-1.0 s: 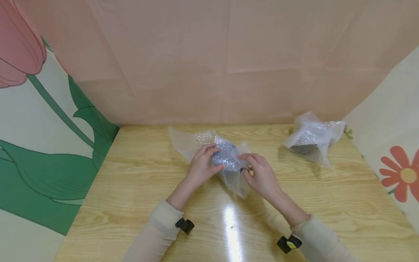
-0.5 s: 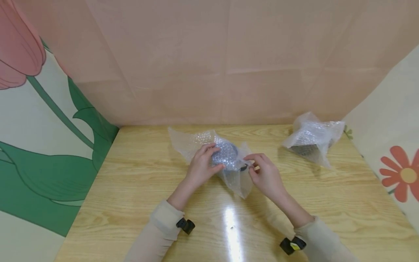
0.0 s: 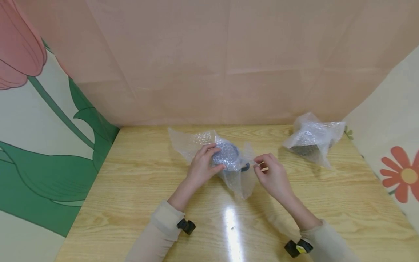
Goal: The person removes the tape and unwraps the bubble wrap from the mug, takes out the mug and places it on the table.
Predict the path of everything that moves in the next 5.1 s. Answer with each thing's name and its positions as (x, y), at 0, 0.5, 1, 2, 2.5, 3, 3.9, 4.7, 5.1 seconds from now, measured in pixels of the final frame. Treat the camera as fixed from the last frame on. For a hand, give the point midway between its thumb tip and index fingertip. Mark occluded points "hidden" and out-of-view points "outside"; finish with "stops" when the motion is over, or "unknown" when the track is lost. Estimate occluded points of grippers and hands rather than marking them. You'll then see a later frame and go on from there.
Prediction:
right hand: (263, 165) (271, 168) (279, 170) (292, 172) (293, 177) (293, 180) (294, 183) (290, 171) (284, 165)

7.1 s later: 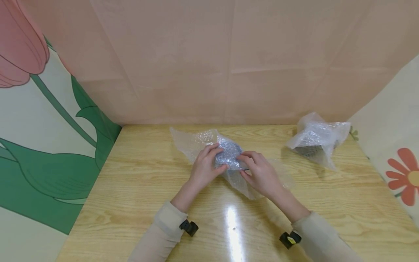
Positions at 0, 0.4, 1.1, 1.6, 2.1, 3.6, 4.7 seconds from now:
right hand: (246, 165) (246, 164) (249, 159) (252, 156) (253, 154) (265, 137) (278, 132)

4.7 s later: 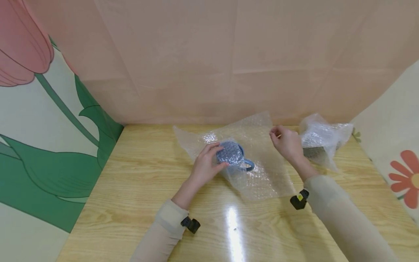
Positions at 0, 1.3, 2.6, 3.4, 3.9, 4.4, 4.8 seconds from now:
right hand: (280, 133) (285, 135) (281, 136) (273, 142) (270, 147) (260, 157) (254, 162)

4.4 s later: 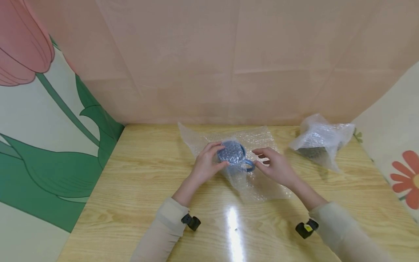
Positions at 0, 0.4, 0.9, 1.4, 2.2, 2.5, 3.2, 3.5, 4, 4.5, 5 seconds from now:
left hand: (235, 155) (235, 154) (235, 154) (237, 152) (239, 150) (237, 146) (234, 139) (233, 136) (231, 138) (228, 142) (223, 146)
right hand: (261, 157) (255, 163) (255, 163) (257, 160) stops

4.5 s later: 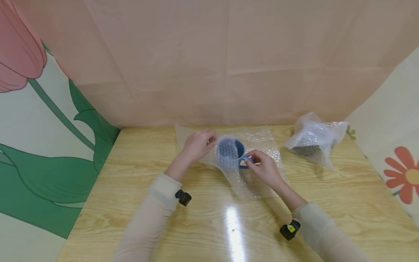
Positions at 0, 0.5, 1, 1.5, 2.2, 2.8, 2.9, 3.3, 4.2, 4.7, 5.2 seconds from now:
clear bubble wrap sheet: (232, 159) (230, 160) (230, 163) (230, 165) (230, 166) stops
left hand: (223, 142) (218, 146) (211, 154) (203, 163) (193, 172) (189, 178) (189, 179) (187, 185) (186, 189) (186, 188) (191, 182)

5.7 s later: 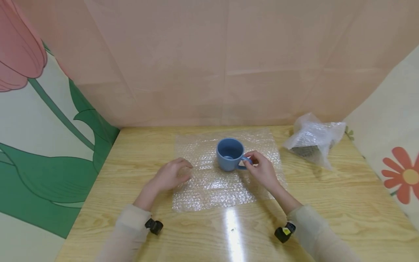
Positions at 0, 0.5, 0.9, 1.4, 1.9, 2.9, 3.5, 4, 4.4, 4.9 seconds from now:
blue mug: (230, 155) (231, 154) (230, 155) (231, 155) (230, 155) (230, 155) (230, 153) (224, 153) (216, 152) (203, 152)
left hand: (199, 172) (210, 162) (219, 157) (225, 152) (230, 152) (234, 152) (234, 151) (228, 151) (221, 150) (207, 150)
right hand: (253, 160) (252, 159) (252, 160) (252, 160) (252, 160) (254, 161) (254, 159) (248, 157) (241, 156) (229, 155)

